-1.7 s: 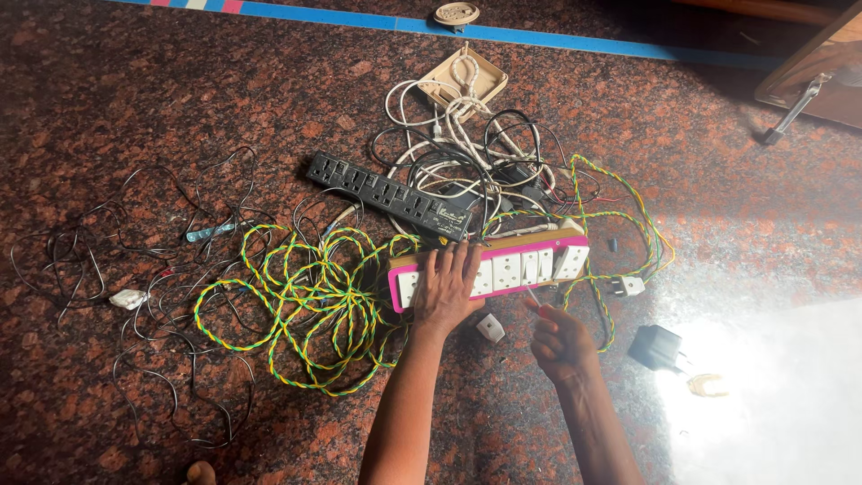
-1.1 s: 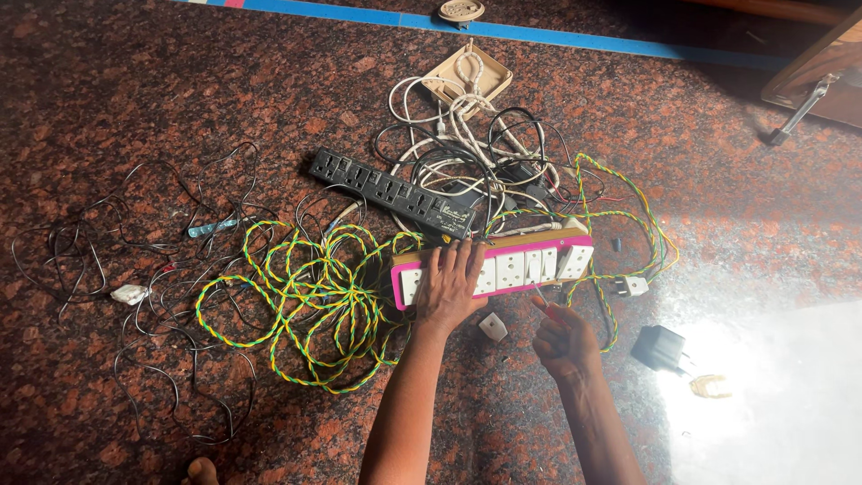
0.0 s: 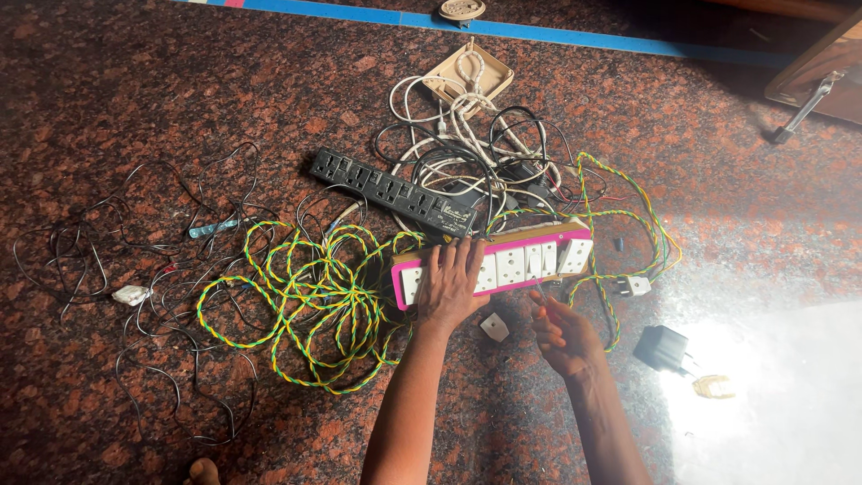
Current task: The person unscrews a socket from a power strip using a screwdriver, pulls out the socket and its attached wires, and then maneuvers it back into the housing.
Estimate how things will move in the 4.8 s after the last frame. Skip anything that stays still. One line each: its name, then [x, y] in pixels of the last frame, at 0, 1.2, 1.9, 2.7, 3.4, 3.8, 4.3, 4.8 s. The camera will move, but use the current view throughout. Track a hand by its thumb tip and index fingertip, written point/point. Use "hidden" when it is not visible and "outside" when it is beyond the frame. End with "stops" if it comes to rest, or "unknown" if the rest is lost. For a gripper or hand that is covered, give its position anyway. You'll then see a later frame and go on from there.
right hand: [556, 301]/[537, 297] [557, 302]/[544, 298] [556, 302]/[544, 297] [543, 310]/[541, 295] [548, 295]/[543, 296] [540, 304]/[545, 300] [562, 300]/[554, 288] [537, 305]/[537, 304]

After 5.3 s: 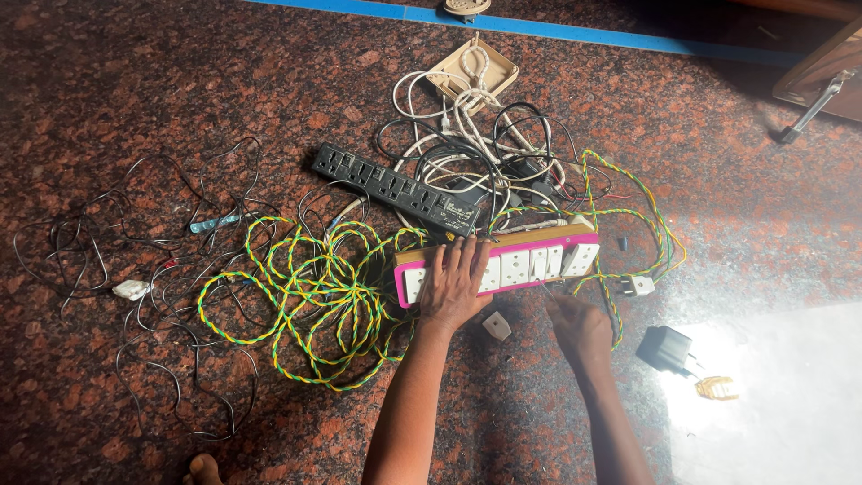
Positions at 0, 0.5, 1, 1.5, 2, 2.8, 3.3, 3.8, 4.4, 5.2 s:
right hand: [551, 304]/[559, 295] [550, 308]/[549, 301] [552, 305]/[550, 302] [553, 305]/[548, 301] [553, 304]/[549, 301] [552, 304]/[552, 298] [557, 303]/[548, 295] [551, 307]/[544, 295] [548, 316]/[542, 279] [546, 320]/[546, 269]

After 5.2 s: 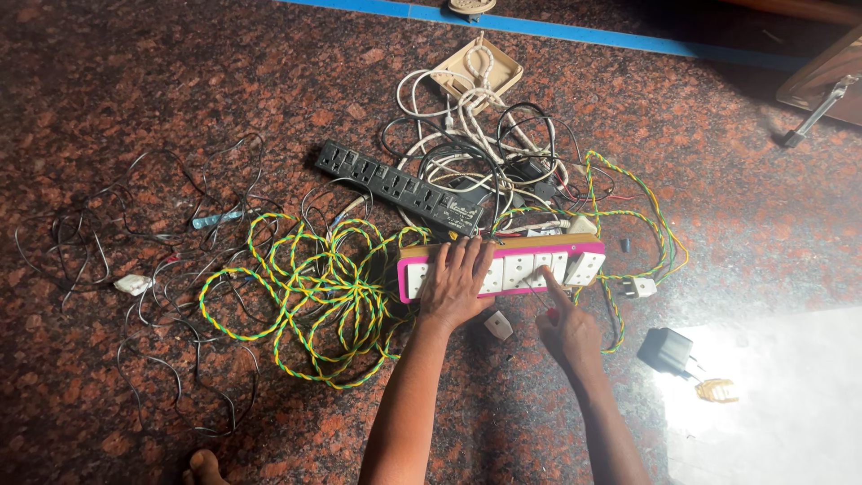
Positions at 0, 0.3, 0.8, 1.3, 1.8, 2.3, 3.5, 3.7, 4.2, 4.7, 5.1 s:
pink and white power strip: [500, 267] [502, 266] [498, 265] [502, 268] [501, 268] [504, 269] [498, 274] [498, 274] [501, 274] [506, 282] [527, 305]
red-handled screwdriver: [545, 306] [562, 307] [554, 309] [534, 288] [531, 284] [535, 279] [581, 310] [561, 309] [552, 317] [555, 324] [545, 342]
left hand: [492, 300]/[490, 241] [492, 298]/[490, 240] [491, 300]/[489, 240] [493, 301]/[492, 244] [495, 302]/[492, 244] [494, 301]/[494, 244] [442, 291]/[395, 263] [454, 292]/[396, 263] [444, 288]/[392, 266] [441, 294]/[402, 266] [483, 329]/[459, 294]
right hand: [548, 320]/[549, 270] [560, 316]/[564, 276] [551, 317]/[556, 287] [542, 298]/[532, 289] [540, 294]/[529, 284] [537, 299]/[539, 275] [558, 321]/[564, 314] [542, 320]/[542, 309] [536, 330]/[539, 308] [548, 321]/[551, 303] [538, 323]/[544, 314]

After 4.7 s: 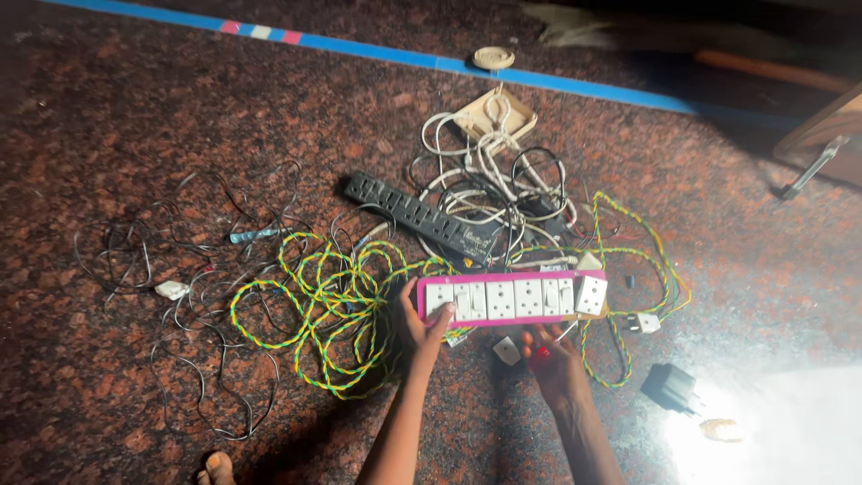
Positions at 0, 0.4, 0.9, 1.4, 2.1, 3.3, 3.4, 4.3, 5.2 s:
pink and white power strip: [510, 299] [528, 324] [531, 288] [541, 250] [526, 208] [492, 208] [491, 201] [472, 198] [434, 268]
red-handled screwdriver: [554, 344] [544, 362] [534, 328] [523, 287] [504, 260] [533, 266] [543, 264] [545, 262] [498, 323]
left hand: [451, 304]/[415, 277] [486, 343]/[465, 309] [477, 297]/[450, 257] [471, 247]/[442, 217] [455, 250]/[458, 230] [382, 242]/[412, 201] [377, 241]/[413, 197] [371, 230]/[400, 194] [367, 276]/[391, 256]
right hand: [548, 340]/[551, 324] [538, 343]/[543, 335] [528, 304]/[528, 301] [522, 269]/[521, 256] [500, 226]/[497, 232] [556, 287]/[543, 264] [562, 280]/[545, 260] [558, 273]/[545, 258] [482, 320]/[487, 299]

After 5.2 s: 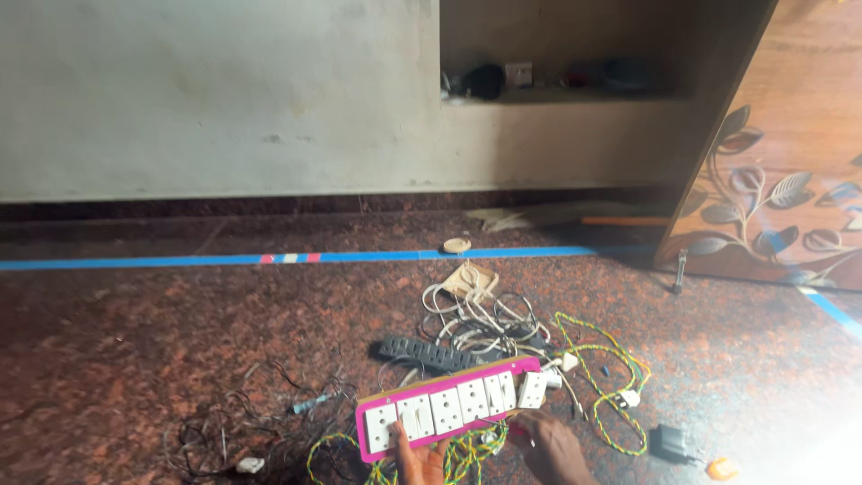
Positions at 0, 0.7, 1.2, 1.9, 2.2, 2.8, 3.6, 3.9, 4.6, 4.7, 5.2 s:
pink and white power strip: [451, 407] [478, 412] [484, 449] [493, 437] [496, 430] [482, 421] [480, 423] [471, 424] [448, 424] [441, 428] [441, 429]
red-handled screwdriver: [524, 436] [522, 444] [530, 454] [543, 467] [539, 474] [572, 417] [586, 468] [580, 471] [559, 471] [554, 466] [546, 470]
white socket module: [532, 389] [532, 389] [532, 389] [532, 389] [532, 389] [528, 369] [533, 403] [530, 406] [511, 403] stops
left hand: [395, 426]/[410, 405] [433, 426]/[443, 433] [411, 448]/[397, 451] [440, 437]/[425, 426] [435, 428]/[423, 419] [424, 422]/[408, 418] [427, 427]/[405, 416] [417, 421]/[396, 414] [501, 463]/[495, 417] [494, 459]/[498, 418] [493, 455]/[506, 428]
right hand: [511, 438]/[509, 416] [519, 453]/[522, 443] [534, 466]/[534, 452] [542, 467]/[544, 465] outside/[540, 475] [545, 407]/[568, 402] [564, 460]/[579, 448] [558, 462]/[573, 448] [535, 464]/[542, 446] [533, 470]/[535, 446] [545, 459]/[534, 438]

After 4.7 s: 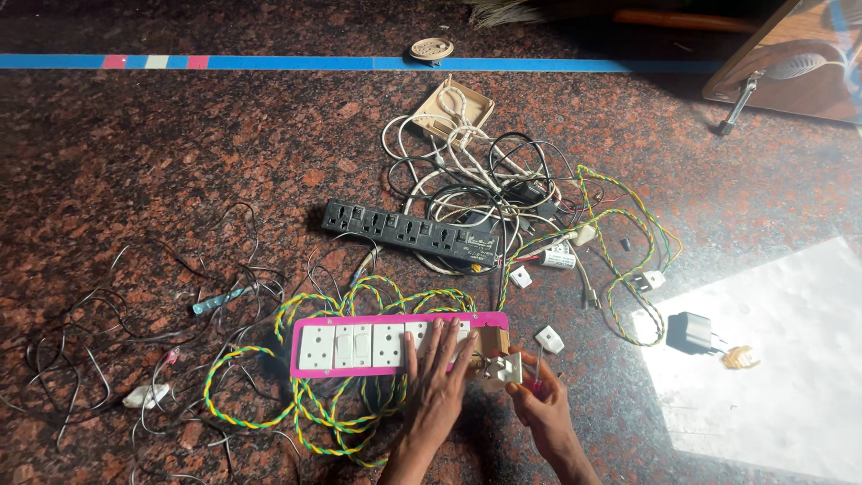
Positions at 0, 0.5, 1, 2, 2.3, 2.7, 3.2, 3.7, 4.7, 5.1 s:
red-handled screwdriver: [536, 379] [524, 376] [536, 337] [530, 323] [538, 335] [513, 339] [514, 341] [516, 359] [530, 349] [527, 356]
white socket module: [502, 368] [503, 361] [496, 352] [491, 344] [490, 348] [489, 353] [492, 351] [490, 346] [468, 340] [467, 341]
left hand: [466, 372]/[473, 332] [464, 369]/[481, 340] [477, 372]/[473, 357] [491, 373]/[471, 362] [484, 362]/[469, 361] [479, 366]/[468, 361] [471, 370]/[467, 362] [496, 379]/[478, 325] [463, 351]/[463, 336] [462, 350]/[462, 336]
right hand: [513, 387]/[514, 352] [525, 368]/[511, 338] [523, 341]/[500, 334] [507, 330]/[493, 322] [509, 337]/[508, 324] [507, 343]/[490, 335] [499, 365]/[495, 343] [507, 354]/[495, 351] [541, 359]/[531, 344] [531, 368]/[521, 356]

